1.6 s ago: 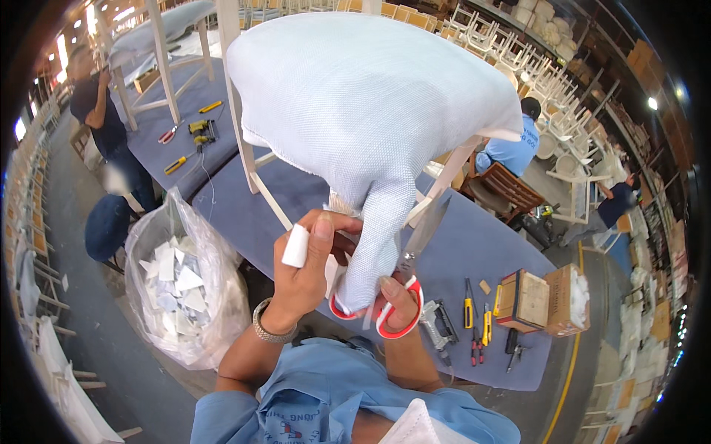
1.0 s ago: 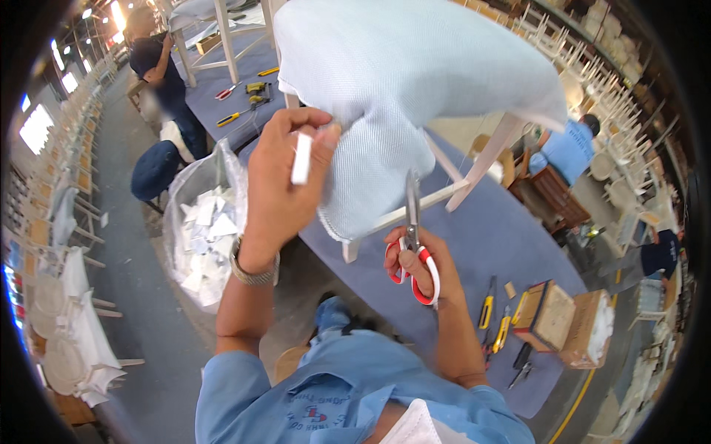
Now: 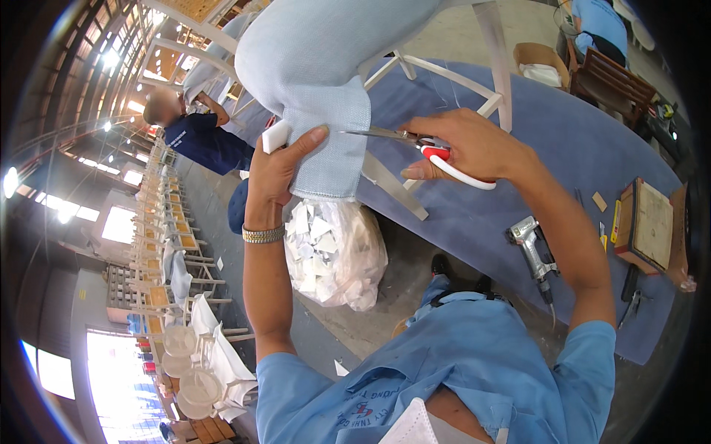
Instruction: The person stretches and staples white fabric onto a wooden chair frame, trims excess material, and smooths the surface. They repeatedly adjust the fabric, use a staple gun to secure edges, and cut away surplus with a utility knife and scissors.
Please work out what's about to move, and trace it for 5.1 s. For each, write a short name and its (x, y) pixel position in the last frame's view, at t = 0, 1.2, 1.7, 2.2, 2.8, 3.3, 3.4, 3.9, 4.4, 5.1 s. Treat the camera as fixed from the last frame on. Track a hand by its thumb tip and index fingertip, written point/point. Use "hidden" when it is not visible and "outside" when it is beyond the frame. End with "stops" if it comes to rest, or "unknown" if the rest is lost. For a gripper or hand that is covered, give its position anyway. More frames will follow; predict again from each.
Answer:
red and white handled scissors: (422, 143) (407, 139) (397, 139) (389, 141) (366, 140) (365, 135) (365, 135) (371, 131) (494, 175) (534, 197)
small white folded scrap: (276, 137) (270, 136) (272, 138) (278, 138) (282, 139) (281, 139) (281, 139) (282, 142) (328, 218) hidden
white fabric offcut: hidden hidden hidden hidden (331, 166) (331, 166) (331, 168) (335, 174) (360, 232) hidden
white woven seat fabric: (322, 50) (326, 48) (320, 51) (321, 48) (321, 42) (326, 39) (326, 39) (325, 37) (356, 40) (356, 40)
left hand: (320, 134)/(317, 118) (317, 135)/(312, 119) (319, 137)/(313, 121) (324, 137)/(320, 121) (327, 136)/(326, 125) (326, 135)/(324, 125) (326, 134)/(323, 124) (329, 136)/(327, 126) (360, 220)/(359, 217) (292, 222)/(290, 226)
right hand: (408, 182)/(411, 139) (390, 174)/(406, 143) (383, 176)/(396, 136) (372, 179)/(389, 138) (351, 173)/(378, 135) (343, 173)/(372, 136) (346, 172)/(369, 133) (358, 164)/(374, 130) (489, 183)/(492, 162) (495, 190)/(505, 179)

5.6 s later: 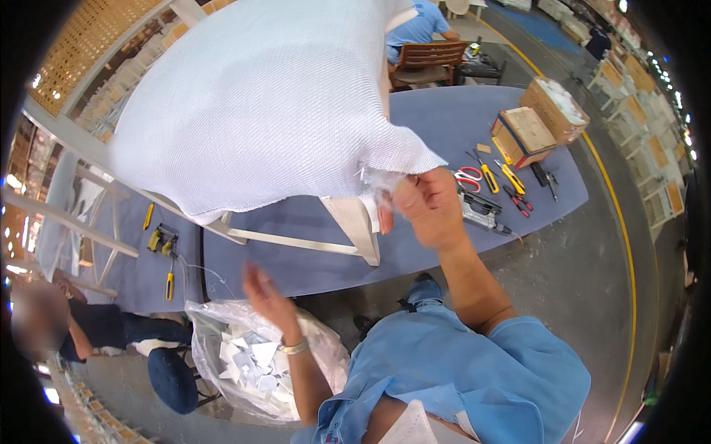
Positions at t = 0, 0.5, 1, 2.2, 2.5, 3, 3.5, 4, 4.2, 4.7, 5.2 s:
white woven seat fabric: (272, 111) (272, 111) (272, 111) (274, 76) (274, 64) (270, 82) (274, 70) (267, 79) (274, 80) (273, 73) (257, 67)
small tuft of white batting: (384, 181) (412, 250) (431, 268) hidden hidden hidden hidden hidden hidden hidden hidden
left hand: (266, 277)/(247, 268) (381, 189)/(349, 180) (432, 269)/(432, 267) (365, 138)/(385, 65) (361, 132)/(381, 63) (371, 138)/(313, 55) (402, 122)/(334, 59) (371, 136)/(335, 72) (399, 114)/(346, 52) (328, 136)/(261, 117) (346, 142)/(341, 158)
right hand: (399, 190)/(373, 166) (422, 246)/(415, 248) (443, 272)/(427, 267) (429, 137)/(438, 183) (402, 111)/(425, 161) (405, 127)/(386, 191) (398, 132)/(377, 177) (408, 140)/(407, 181) (402, 146)/(400, 188) (354, 161)/(349, 198) (350, 153)/(331, 172)

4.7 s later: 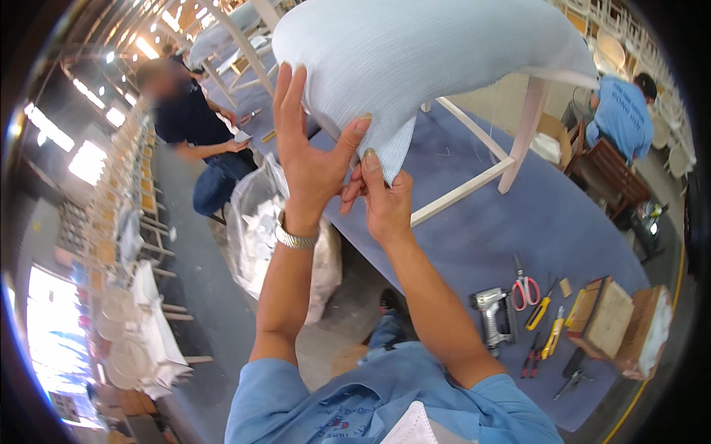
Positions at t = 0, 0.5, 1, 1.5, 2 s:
white woven seat fabric: (417, 53) (422, 37) (413, 36) (397, 32) (391, 38)
left hand: (354, 120)/(305, 78) (369, 134)/(358, 143) (319, 135)/(312, 147) (318, 137)/(310, 149) (321, 145)/(309, 151)
right hand: (370, 153)/(351, 176) (380, 148)/(362, 150) (366, 171)/(365, 190) (319, 128)/(271, 61) (316, 127)/(272, 63)

